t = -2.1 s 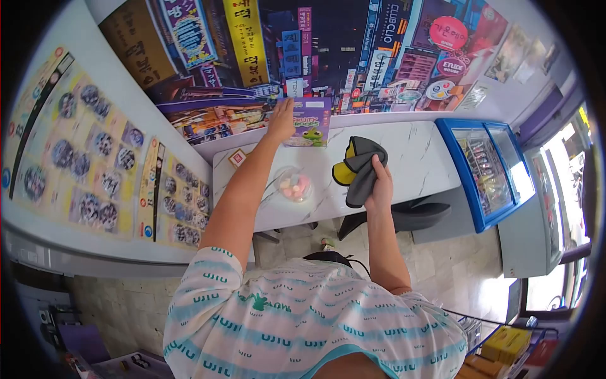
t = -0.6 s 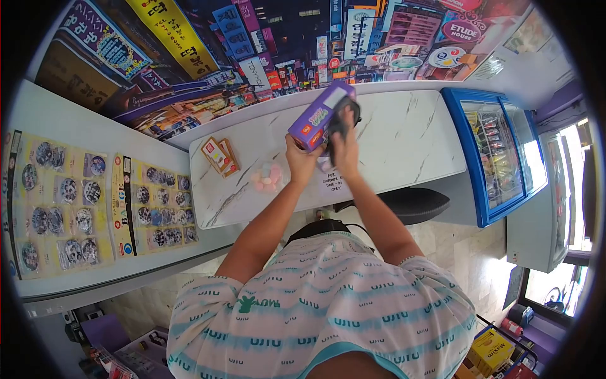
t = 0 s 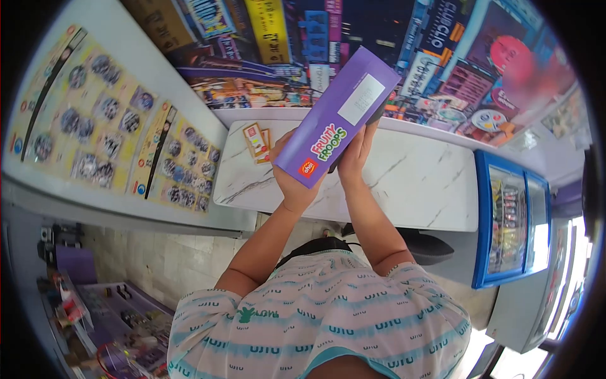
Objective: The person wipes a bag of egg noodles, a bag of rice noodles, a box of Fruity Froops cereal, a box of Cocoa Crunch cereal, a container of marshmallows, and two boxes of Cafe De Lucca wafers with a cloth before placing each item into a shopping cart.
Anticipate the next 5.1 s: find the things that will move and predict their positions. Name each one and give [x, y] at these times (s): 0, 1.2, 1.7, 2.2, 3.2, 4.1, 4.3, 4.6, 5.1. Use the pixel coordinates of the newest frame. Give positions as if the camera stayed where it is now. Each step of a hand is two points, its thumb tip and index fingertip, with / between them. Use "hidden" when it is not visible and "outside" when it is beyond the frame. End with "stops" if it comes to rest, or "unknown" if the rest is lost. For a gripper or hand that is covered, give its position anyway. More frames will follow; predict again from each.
purple Fruity Froops cereal box: [337, 117] [132, 326] [157, 372] outside outside outside outside hidden hidden
gray and yellow cloth: [372, 117] [153, 279] [151, 342] [155, 376] [147, 374] [147, 342] [170, 324] [230, 314] [297, 266]
left hand: [329, 160]/[299, 137] [158, 349]/[146, 351] outside outside [121, 378]/outside [113, 354]/[109, 353] [128, 326]/[125, 326] [194, 287]/[194, 283] [281, 196]/[280, 199]
right hand: [362, 123]/[376, 95] [155, 290]/[151, 271] [154, 347]/[152, 351] [146, 377]/outside [139, 370]/[146, 373] [138, 332]/[138, 332] [163, 313]/[157, 310] [239, 307]/[224, 297] [318, 260]/[304, 246]

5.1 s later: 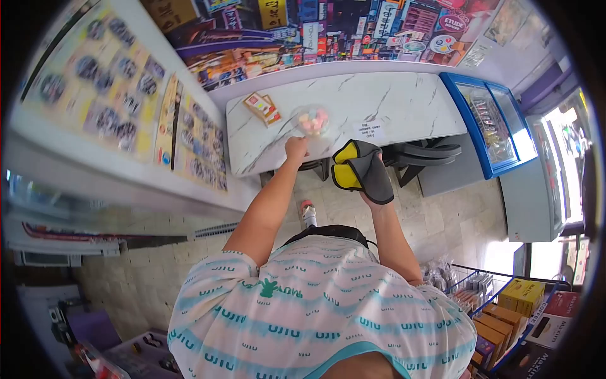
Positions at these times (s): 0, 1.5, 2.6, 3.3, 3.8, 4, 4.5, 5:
gray and yellow cloth: [362, 170] [335, 72] [362, 129] [330, 80] [345, 68] [359, 58] [376, 107] [378, 102]
clear tub of mostly pink marshmallows: [312, 120] [312, 63] [348, 112] [353, 105] [353, 105] [353, 105] [353, 105] hidden
clear tub of pastel marshmallows: hidden hidden [312, 120] [326, 66] [332, 48] [348, 52] [351, 91] [350, 99]
left hand: [307, 136]/[306, 143] [288, 66]/[305, 50] [301, 127]/[289, 128] [318, 84]/[311, 73] [322, 68]/[316, 54] [333, 69]/[332, 57] [339, 97]/[336, 92] [326, 108]/[311, 105]
right hand: [379, 153]/[362, 147] [343, 95]/[332, 79] [362, 108]/[366, 107] [317, 81]/[319, 66] [336, 67]/[333, 51] [359, 39]/[351, 40] [382, 92]/[376, 95] [386, 87]/[379, 90]

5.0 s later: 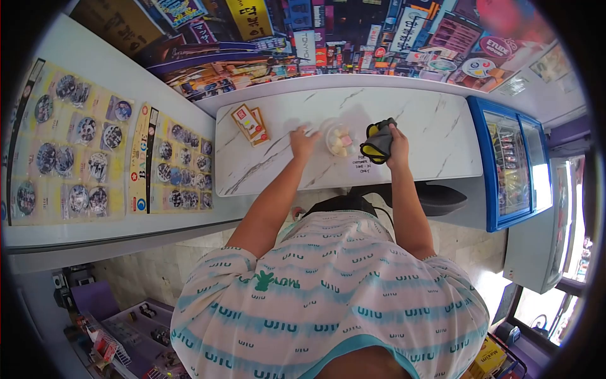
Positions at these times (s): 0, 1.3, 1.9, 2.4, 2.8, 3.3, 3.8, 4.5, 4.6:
gray and yellow cloth: [379, 141] [311, 117] [326, 119] [367, 114] [396, 157] [387, 149] [298, 126] [343, 134] [340, 137]
Cafe De Lucca wafer box: [249, 123] [286, 108] [294, 120] [330, 138] [347, 135] [337, 131] [337, 131] hidden hidden
Cafe De Lucca wafer box: [259, 126] [259, 126] [259, 126] [259, 126] [259, 126] [254, 123] [307, 100] [309, 117] [316, 122]
left hand: [318, 135]/[304, 127] [298, 149]/[295, 118] [292, 116]/[308, 100] [331, 138]/[330, 116] [353, 133]/[346, 126] [271, 128]/[246, 120] [277, 128]/[290, 116] [296, 118]/[298, 95] [303, 118]/[318, 103]
right hand: [392, 124]/[383, 125] [289, 111]/[311, 79] [312, 131]/[321, 106] [376, 91]/[378, 91] [412, 138]/[409, 140] [397, 123]/[392, 126] [270, 148]/[269, 121] [330, 111]/[327, 110] [330, 121]/[339, 115]

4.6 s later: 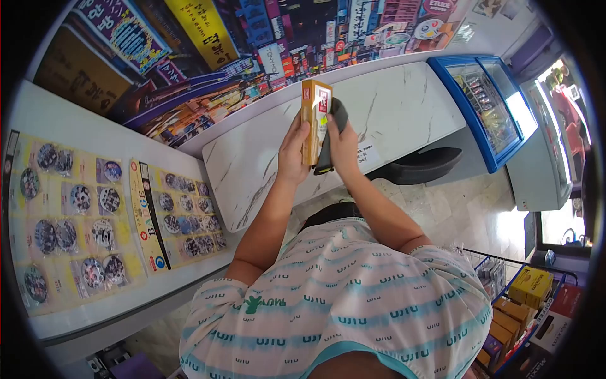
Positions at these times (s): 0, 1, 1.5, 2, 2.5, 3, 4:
gray and yellow cloth: [331, 135] [380, 142] [380, 142] [380, 142] hidden hidden hidden
clear tub of pastel marshmallows: hidden [351, 135] [345, 144] [296, 268] outside outside outside
Cafe De Lucca wafer box: hidden [338, 132] [339, 135] [287, 273] outside outside outside
Cafe De Lucca wafer box: [316, 122] [331, 124] [335, 132] [286, 295] outside outside outside
left hand: [302, 122]/[309, 105] [326, 121]/[323, 122] [331, 132]/[324, 133] [284, 296]/[275, 283] outside outside outside
right hand: [325, 119]/[330, 112] [355, 121]/[358, 118] [341, 140]/[344, 135] [293, 270]/[283, 249] outside outside outside

